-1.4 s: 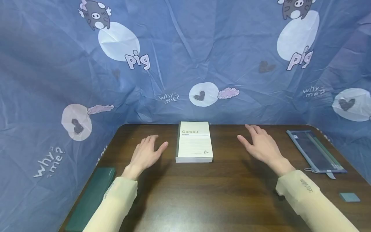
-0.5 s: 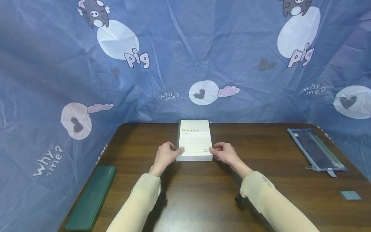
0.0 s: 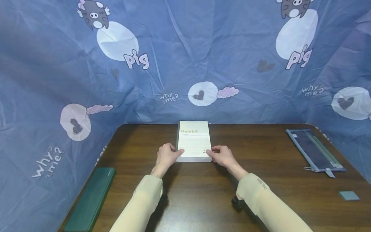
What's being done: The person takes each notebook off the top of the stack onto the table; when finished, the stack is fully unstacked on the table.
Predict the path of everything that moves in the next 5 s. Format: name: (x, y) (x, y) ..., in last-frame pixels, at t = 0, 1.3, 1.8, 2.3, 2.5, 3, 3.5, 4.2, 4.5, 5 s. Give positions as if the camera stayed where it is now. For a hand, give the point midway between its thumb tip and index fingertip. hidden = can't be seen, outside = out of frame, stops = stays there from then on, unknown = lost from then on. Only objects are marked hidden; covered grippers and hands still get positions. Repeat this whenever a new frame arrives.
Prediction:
cream notebook with gray spine: (194, 139) (167, 137) (154, 140) (156, 143) stops
left hand: (178, 149) (151, 146) (139, 149) (139, 152) (140, 152) (139, 155) (143, 158) (141, 153) (148, 144) (171, 147)

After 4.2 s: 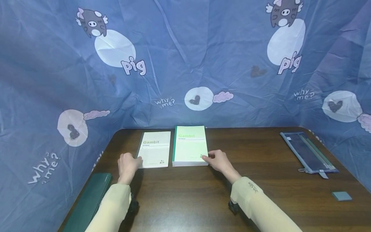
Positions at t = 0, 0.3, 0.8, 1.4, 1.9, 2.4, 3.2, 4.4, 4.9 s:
light green notebook: (190, 144) (190, 144) (190, 144) (190, 144) (191, 143) (197, 145) (222, 143) (225, 148) (225, 148)
left hand: (138, 158) (146, 148) (168, 151) (172, 153) stops
right hand: (202, 154) (202, 154) (202, 154) (203, 153) (202, 151) (210, 149) (234, 147) (238, 155) (239, 156)

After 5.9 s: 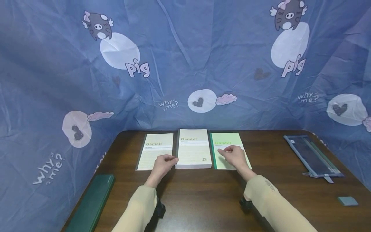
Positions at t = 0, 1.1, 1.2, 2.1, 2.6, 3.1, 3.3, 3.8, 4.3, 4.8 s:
cream notebook with gray spine: (193, 146) (192, 146) (192, 146) (204, 149) (225, 146) (253, 142) (261, 144) (268, 148) (266, 150) (266, 152)
right hand: (218, 149) (203, 155) (203, 155) (217, 152) (237, 150) (264, 148) (272, 150) (281, 153) (281, 155) (280, 157)

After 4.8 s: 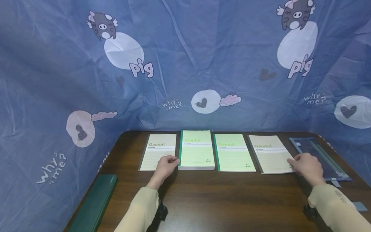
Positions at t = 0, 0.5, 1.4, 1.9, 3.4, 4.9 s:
light green notebook: (197, 148) (197, 148) (197, 148) (197, 148) (196, 149) (217, 151)
right hand: (286, 159) (285, 161) (276, 155) (247, 152) (205, 158) (228, 155)

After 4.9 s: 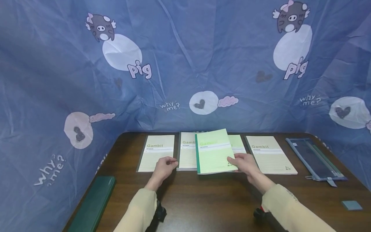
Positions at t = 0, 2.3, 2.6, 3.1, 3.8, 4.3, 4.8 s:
light green notebook: (215, 151) hidden hidden hidden (298, 205) stops

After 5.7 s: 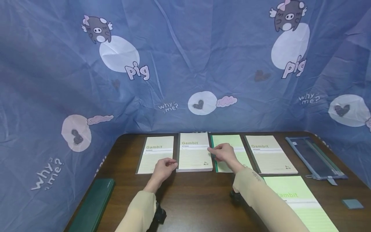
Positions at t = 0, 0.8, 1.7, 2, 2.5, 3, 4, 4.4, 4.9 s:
cream notebook with gray spine: (194, 151) (194, 150) (199, 152) (205, 154) (221, 163) (238, 178) (246, 204) stops
right hand: (208, 148) (202, 153) (210, 149) (214, 151) (228, 159) (245, 174) (254, 200) stops

